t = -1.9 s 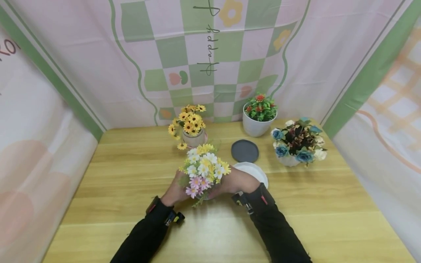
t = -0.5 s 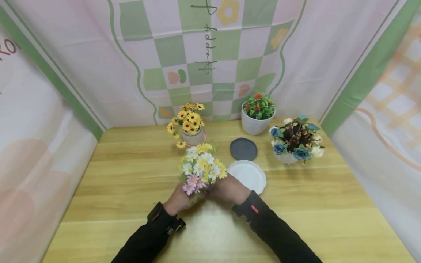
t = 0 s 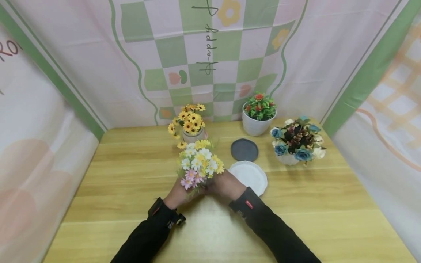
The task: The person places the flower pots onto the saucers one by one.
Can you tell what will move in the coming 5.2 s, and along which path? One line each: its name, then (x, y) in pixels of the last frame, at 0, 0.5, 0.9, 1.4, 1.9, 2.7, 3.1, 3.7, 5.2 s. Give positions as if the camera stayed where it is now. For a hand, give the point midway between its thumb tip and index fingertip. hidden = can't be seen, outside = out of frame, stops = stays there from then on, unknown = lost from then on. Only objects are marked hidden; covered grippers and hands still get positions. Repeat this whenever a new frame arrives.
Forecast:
pot of white, yellow and pink daisies: (199, 169) (196, 163) (194, 158) (192, 154) (190, 150) (188, 145) (187, 142) (186, 139) (186, 138)
right hand: (208, 178) (205, 173) (204, 173) (205, 173) (203, 169) (204, 162) (201, 160) stops

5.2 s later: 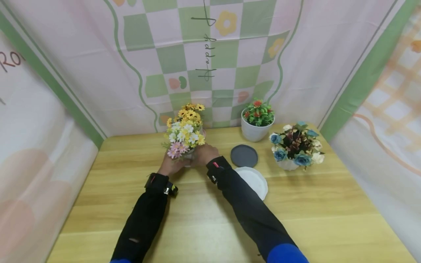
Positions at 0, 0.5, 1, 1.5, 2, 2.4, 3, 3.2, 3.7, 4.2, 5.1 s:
large white saucer: (248, 186) (248, 186) (248, 186) (248, 186) (248, 185) (248, 186) (244, 186) (241, 187) (232, 188) (225, 190) (217, 189)
white pot with red flowers and green leaves: (257, 122) (257, 122) (257, 122) (258, 122) (258, 122) (257, 122) (257, 122) (257, 122) (256, 122) (249, 123) (233, 126)
left hand: (197, 149) (195, 154) (197, 164) (231, 178) (253, 183) (253, 185) (249, 185) (246, 186) (238, 187) (231, 189) (222, 189)
right hand: (200, 163) (204, 161) (237, 145) (259, 128) (259, 126) (259, 127) (259, 128) (259, 128) (257, 127) (251, 128) (236, 131)

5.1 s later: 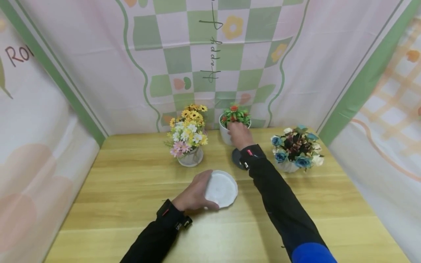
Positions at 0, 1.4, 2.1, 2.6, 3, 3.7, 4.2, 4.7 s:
white pot with red flowers and green leaves: (235, 127) (227, 133) (227, 139) (226, 144) (225, 146) (225, 146) (226, 147) (227, 156)
right hand: (238, 132) (230, 142) (230, 148) (230, 155) (230, 160) (231, 155) (233, 156) (233, 168)

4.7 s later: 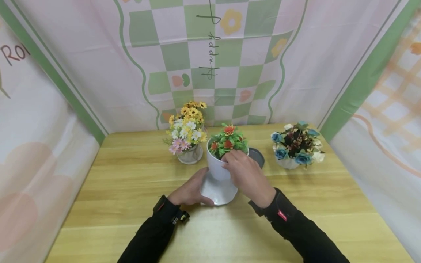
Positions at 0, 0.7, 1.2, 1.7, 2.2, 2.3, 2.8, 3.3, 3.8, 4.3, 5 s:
white pot with red flowers and green leaves: (227, 153) (224, 169) (222, 174) (222, 175) (222, 175) (222, 175) (222, 174) (221, 174) (221, 173) (222, 169) (222, 162)
left hand: (223, 184) (223, 183) (223, 182) (224, 182) (224, 182) (224, 182) (225, 182) (223, 183) (221, 183) (222, 179) (224, 170)
right hand: (233, 166) (231, 183) (230, 191) (230, 198) (246, 196) (245, 193) (235, 187) (235, 187) (236, 186) (236, 181) (235, 174)

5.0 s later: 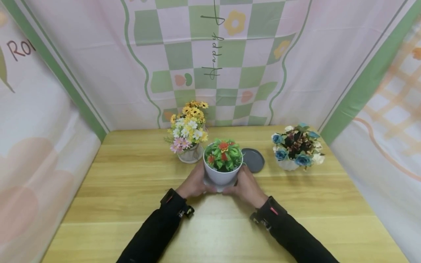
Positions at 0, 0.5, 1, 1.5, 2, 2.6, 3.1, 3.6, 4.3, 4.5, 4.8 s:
large white saucer: (220, 179) (221, 175) (221, 171) (221, 169) (221, 166) (221, 163) (221, 161) (222, 157) (223, 153) stops
white pot with red flowers and green leaves: (222, 162) (223, 159) (223, 155) (223, 153) (223, 150) (223, 147) (224, 145) (224, 142) (225, 138) stops
dark gray saucer: (251, 160) (251, 160) (251, 159) (253, 158) (253, 157) (254, 155) (254, 155) (256, 153) stops
left hand: (224, 170) (225, 167) (225, 164) (225, 162) (226, 161) (225, 158) (226, 156) (226, 153) (226, 148) (225, 146) (224, 144)
right hand: (235, 174) (237, 172) (236, 169) (237, 166) (238, 164) (237, 161) (237, 160) (237, 159) (238, 154) (237, 153) (237, 150)

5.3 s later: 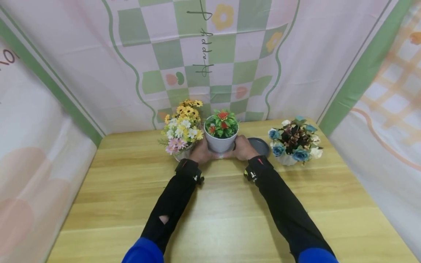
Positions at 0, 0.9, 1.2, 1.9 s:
left hand: (220, 140) (234, 163) (250, 160) (262, 148)
right hand: (234, 147) (265, 167) (287, 169) (298, 149)

